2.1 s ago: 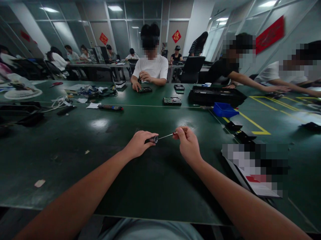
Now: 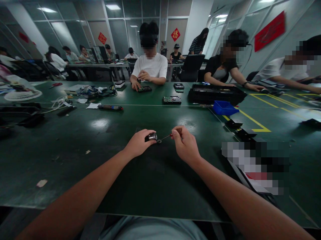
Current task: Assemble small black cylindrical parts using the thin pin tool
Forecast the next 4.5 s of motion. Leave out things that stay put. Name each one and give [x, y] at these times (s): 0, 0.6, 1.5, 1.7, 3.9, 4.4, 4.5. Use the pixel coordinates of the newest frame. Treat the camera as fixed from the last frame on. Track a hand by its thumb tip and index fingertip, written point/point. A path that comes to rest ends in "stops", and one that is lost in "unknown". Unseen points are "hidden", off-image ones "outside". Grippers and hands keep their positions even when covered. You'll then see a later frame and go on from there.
black cylindrical part with metal rim: [151, 137] [152, 134] [135, 126] [117, 123] hidden hidden hidden
black cylindrical part with metal rim: hidden hidden hidden hidden hidden [21, 140] [40, 135]
left hand: [155, 141]/[156, 133] [157, 136]/[157, 135] [144, 124]/[143, 128] [120, 115]/[122, 116] unknown

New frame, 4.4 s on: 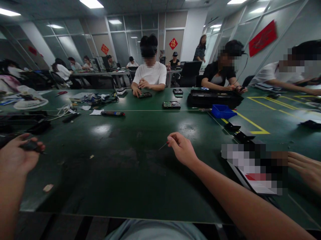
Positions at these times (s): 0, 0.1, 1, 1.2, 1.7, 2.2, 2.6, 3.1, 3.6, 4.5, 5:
thin pin tool with red handle: [168, 143] [167, 142] [168, 141] [170, 141] [170, 140] [173, 135] stops
black cylindrical part with metal rim: [31, 146] [48, 141] [146, 131] [152, 135] [155, 139] stops
left hand: [37, 139]/[35, 134] [52, 138]/[49, 131] [151, 135]/[152, 126] [153, 140]/[155, 130] [157, 142]/[160, 135] stops
right hand: [168, 137]/[167, 140] [168, 137]/[167, 140] [170, 135]/[168, 138] [169, 134]/[169, 139] [171, 133]/[170, 138] [179, 131]/[177, 132] [177, 131]/[174, 132] [176, 133]/[174, 133] [177, 132]/[173, 130] [176, 131]/[173, 132] [179, 128]/[178, 133]

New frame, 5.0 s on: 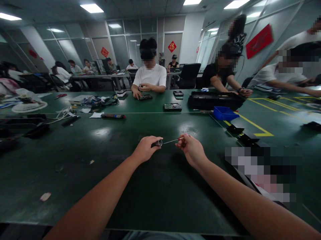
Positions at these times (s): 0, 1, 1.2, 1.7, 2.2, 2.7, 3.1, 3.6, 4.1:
black cylindrical part with metal rim: [157, 143] [158, 146] [158, 143] [158, 146] [158, 146] [159, 146] [156, 139] [160, 147] [159, 151]
left hand: [160, 147]/[164, 139] [161, 149]/[164, 142] [160, 148]/[163, 140] [160, 149]/[164, 142] [160, 149]/[164, 142] [160, 149]/[164, 142] [158, 143]/[160, 135] [163, 149]/[165, 147] [161, 153]/[163, 150]

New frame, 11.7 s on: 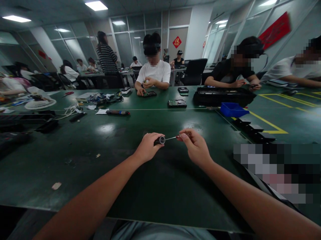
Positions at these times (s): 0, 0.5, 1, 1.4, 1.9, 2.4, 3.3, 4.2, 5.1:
right hand: [182, 134]/[180, 133] [179, 133]/[183, 141] [178, 136]/[177, 138] [180, 136]/[177, 135] [181, 132]/[178, 134] [185, 129]/[182, 134] [184, 130]/[180, 133] [178, 135]/[175, 134] [184, 129]/[182, 133]

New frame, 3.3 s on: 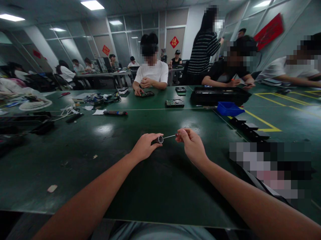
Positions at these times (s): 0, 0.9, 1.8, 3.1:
thin pin tool with red handle: [175, 135] [173, 138] [175, 136] [181, 130]
black cylindrical part with metal rim: [158, 140] [156, 140] [158, 141] [167, 140]
left hand: [161, 144]/[164, 135] [160, 144]/[162, 136] [160, 144]/[165, 135] [170, 144]/[168, 139]
right hand: [181, 130]/[177, 132] [175, 135]/[172, 133] [181, 128]/[179, 132] [185, 127]/[183, 127]

